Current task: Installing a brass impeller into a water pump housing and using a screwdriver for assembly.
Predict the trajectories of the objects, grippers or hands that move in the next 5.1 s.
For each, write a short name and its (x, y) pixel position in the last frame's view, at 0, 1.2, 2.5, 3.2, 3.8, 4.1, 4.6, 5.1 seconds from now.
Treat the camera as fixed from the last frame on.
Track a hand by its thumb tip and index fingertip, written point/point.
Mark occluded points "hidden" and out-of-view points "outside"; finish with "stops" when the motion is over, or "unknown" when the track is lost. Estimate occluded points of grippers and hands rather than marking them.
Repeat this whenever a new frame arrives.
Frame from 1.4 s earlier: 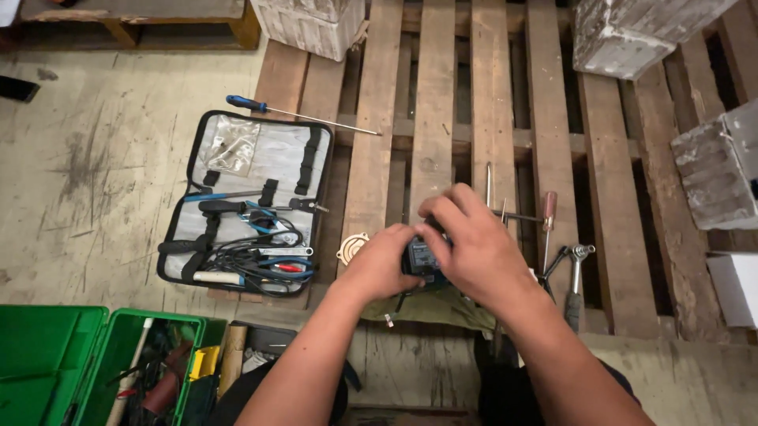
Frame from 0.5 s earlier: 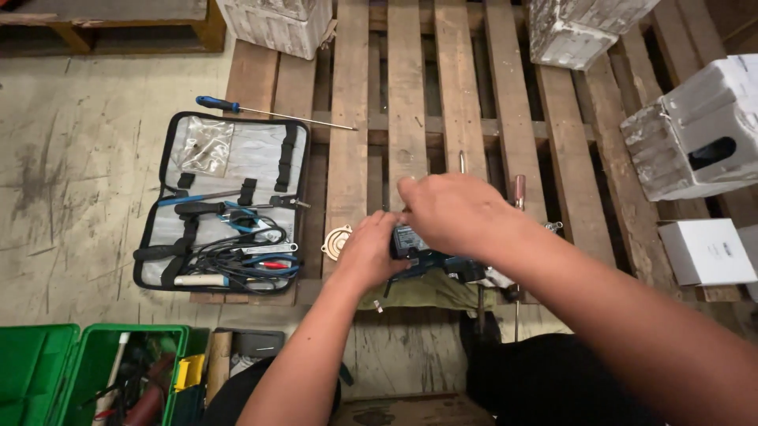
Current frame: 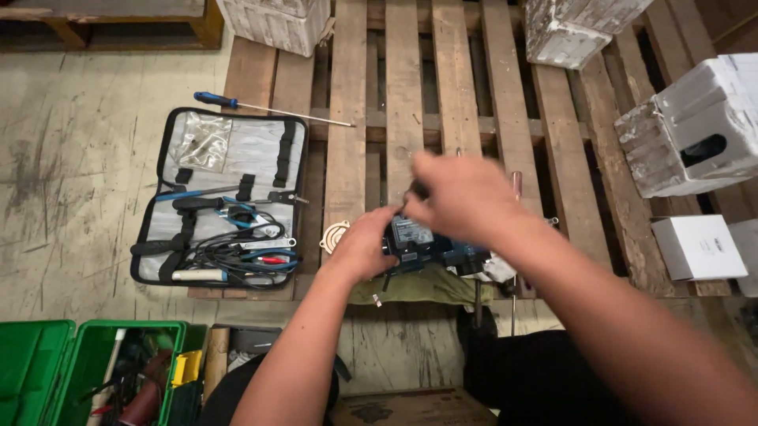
blue water pump: (426, 243) (422, 234) (435, 223) (439, 247) (436, 264) (436, 264) (436, 264) (458, 231)
short black-handled screwdriver: (415, 193) (437, 220) (475, 255) outside outside (615, 410) (603, 262) (552, 199)
left hand: (395, 264)/(397, 211) (396, 261)/(395, 214) (405, 262)/(403, 212) (392, 269)/(362, 218) (385, 311)/(376, 306) (370, 313)/(367, 307) (383, 314)/(367, 293) (488, 266)/(436, 227)
right hand: (401, 203)/(425, 194) (433, 239)/(445, 231) (413, 264)/(430, 244) (562, 306)/(574, 280) (500, 304)/(512, 291) (504, 302)/(504, 290) (542, 232)/(548, 232) (485, 243)/(490, 224)

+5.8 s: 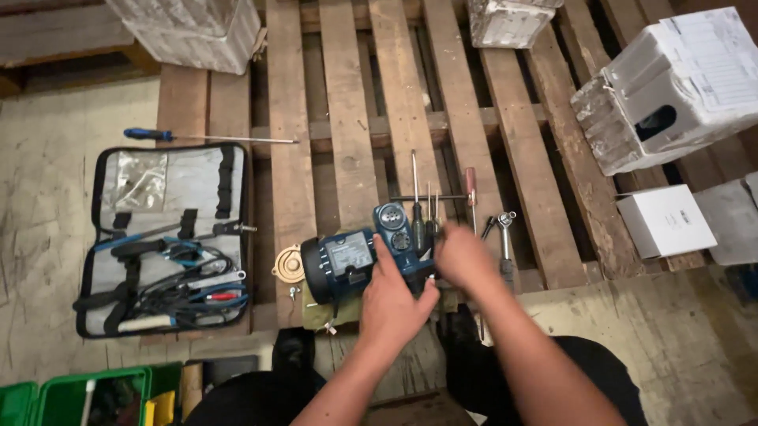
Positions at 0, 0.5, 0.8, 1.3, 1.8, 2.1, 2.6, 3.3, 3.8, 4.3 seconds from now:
blue water pump: (367, 257) (360, 260) (349, 251) (350, 265) (352, 250) (352, 231) (349, 233) (344, 231) (340, 223) (340, 223)
left hand: (430, 285)/(374, 238) (426, 295)/(373, 242) (371, 271)/(347, 225) (304, 230)/(317, 217) (313, 211)/(293, 205) (353, 259)/(335, 229) (332, 255)/(325, 239) (310, 244)/(323, 238) (268, 242)/(268, 238) (268, 269)/(274, 265)
right hand: (438, 248)/(441, 237) (383, 201)/(371, 205) (363, 208)/(359, 203) (367, 207)/(375, 235) (359, 191)/(371, 218) (372, 183)/(379, 213) (355, 195)/(374, 210) (348, 267)/(339, 257) (341, 262)/(345, 252) (342, 266)/(341, 254)

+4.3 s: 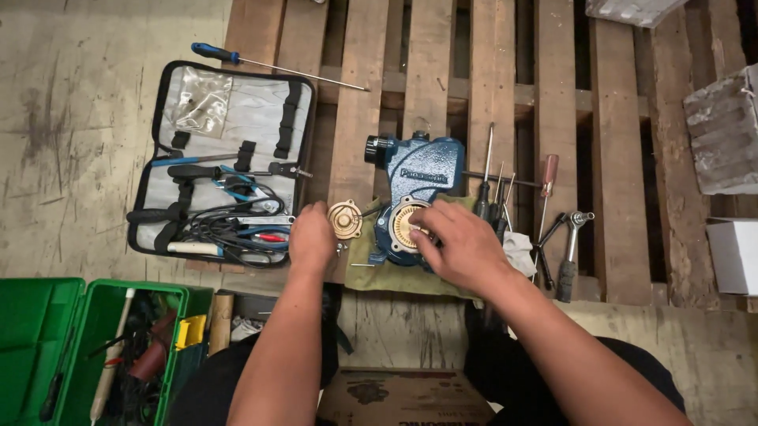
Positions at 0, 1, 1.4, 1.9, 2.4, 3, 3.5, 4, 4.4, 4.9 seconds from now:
round brass cover: (343, 220) (358, 187) (405, 215) (418, 226) (413, 224) (442, 215) (446, 218) (413, 225) stops
left hand: (320, 221)/(324, 218) (326, 178)/(325, 171) (383, 209)/(380, 202) (397, 222)/(387, 225) (397, 224)/(385, 228) (416, 238)/(412, 235) (430, 239)/(426, 237) (399, 225)/(387, 218) (398, 219)/(388, 215) (395, 265)/(394, 201)
right hand: (411, 236)/(412, 223) (412, 234)/(418, 213) (434, 240)/(434, 214) (431, 232)/(432, 200) (435, 230)/(437, 205) (463, 213)/(463, 208) (464, 209)/(466, 200) (439, 216)/(425, 196) (445, 215)/(428, 198) (439, 240)/(432, 204)

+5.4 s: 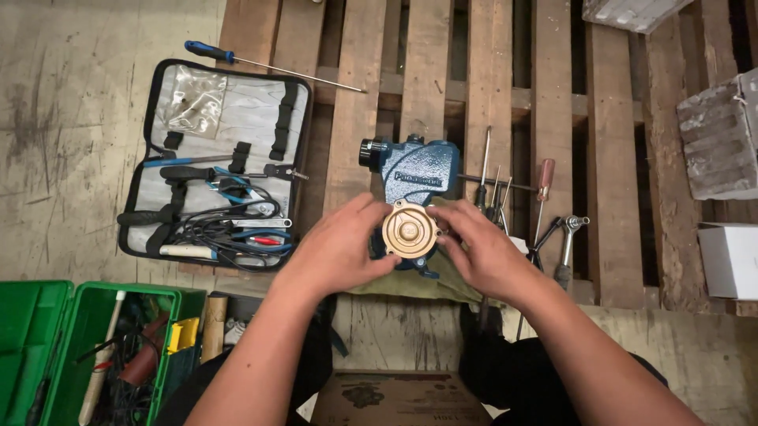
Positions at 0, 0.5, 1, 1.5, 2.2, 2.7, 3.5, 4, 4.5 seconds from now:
left hand: (393, 263)/(392, 214) (393, 258)/(394, 210) (391, 259)/(393, 212) (394, 260)/(395, 211) (396, 260)/(398, 217) (398, 259)/(402, 221) (397, 259)/(397, 213) (404, 265)/(403, 197) (396, 265)/(405, 201)
right hand: (441, 240)/(428, 210) (441, 238)/(429, 212) (441, 238)/(429, 209) (444, 239)/(432, 211) (443, 238)/(432, 213) (446, 241)/(434, 221) (444, 243)/(434, 213) (437, 246)/(434, 228) (434, 244)/(435, 237)

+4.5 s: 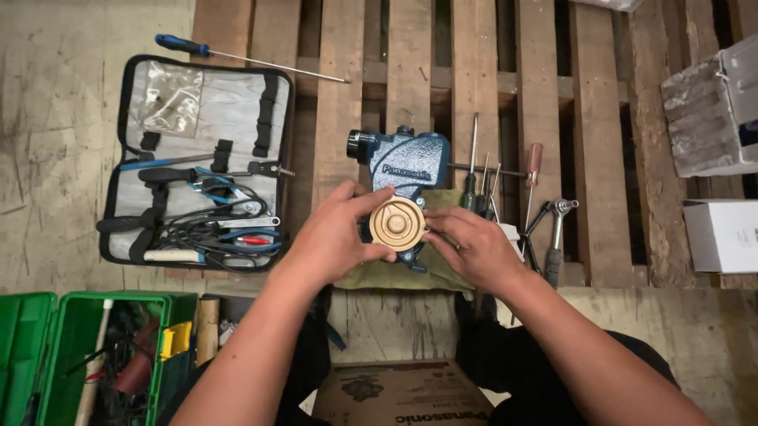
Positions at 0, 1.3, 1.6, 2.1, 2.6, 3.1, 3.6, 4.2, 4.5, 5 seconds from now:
left hand: (387, 259)/(392, 193) (387, 256)/(395, 188) (391, 260)/(391, 188) (390, 259)/(392, 193) (391, 257)/(393, 191) (415, 260)/(406, 193) (413, 253)/(406, 197) (412, 253)/(406, 197) (401, 264)/(408, 199) (389, 264)/(406, 200)
right hand: (424, 235)/(425, 228) (430, 228)/(426, 218) (419, 220)/(426, 203) (409, 205)/(423, 204) (427, 193)/(435, 192) (522, 251)/(525, 251) (499, 249)/(508, 240) (510, 254)/(511, 248) (503, 257)/(513, 245) (510, 276)/(503, 263)

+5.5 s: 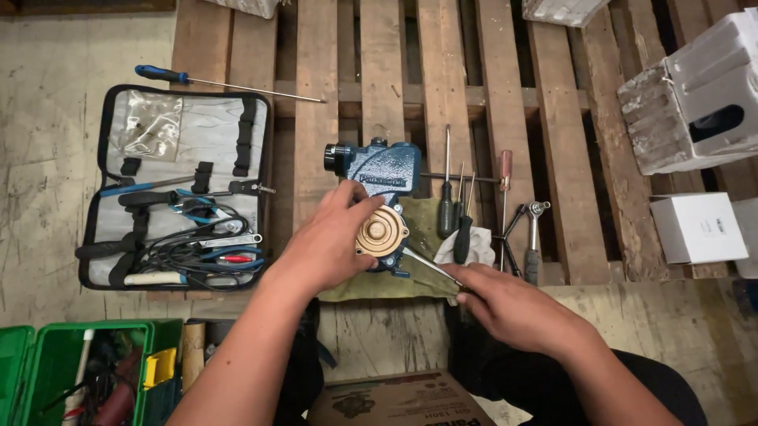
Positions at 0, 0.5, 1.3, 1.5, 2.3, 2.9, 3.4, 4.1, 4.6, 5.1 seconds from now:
long flat-blade screwdriver: (448, 276) (441, 275) (436, 286) (443, 284) (443, 281) (449, 263) (451, 254) (444, 226) (439, 217) (437, 214)
left hand: (375, 268)/(380, 198) (373, 267)/(379, 200) (365, 268)/(379, 204) (368, 266)/(382, 204) (368, 266)/(381, 204) (369, 270)/(382, 209) (365, 272)/(380, 209) (365, 272)/(367, 190) (363, 271)/(357, 208) (359, 266)/(361, 203)
right hand: (460, 299)/(441, 267) (451, 299)/(432, 262) (439, 307)/(420, 276) (444, 304)/(419, 275) (442, 303)/(427, 269) (456, 273)/(442, 258) (456, 261)/(443, 254) (446, 228)/(435, 223) (436, 222)/(430, 219) (426, 217)/(423, 217)

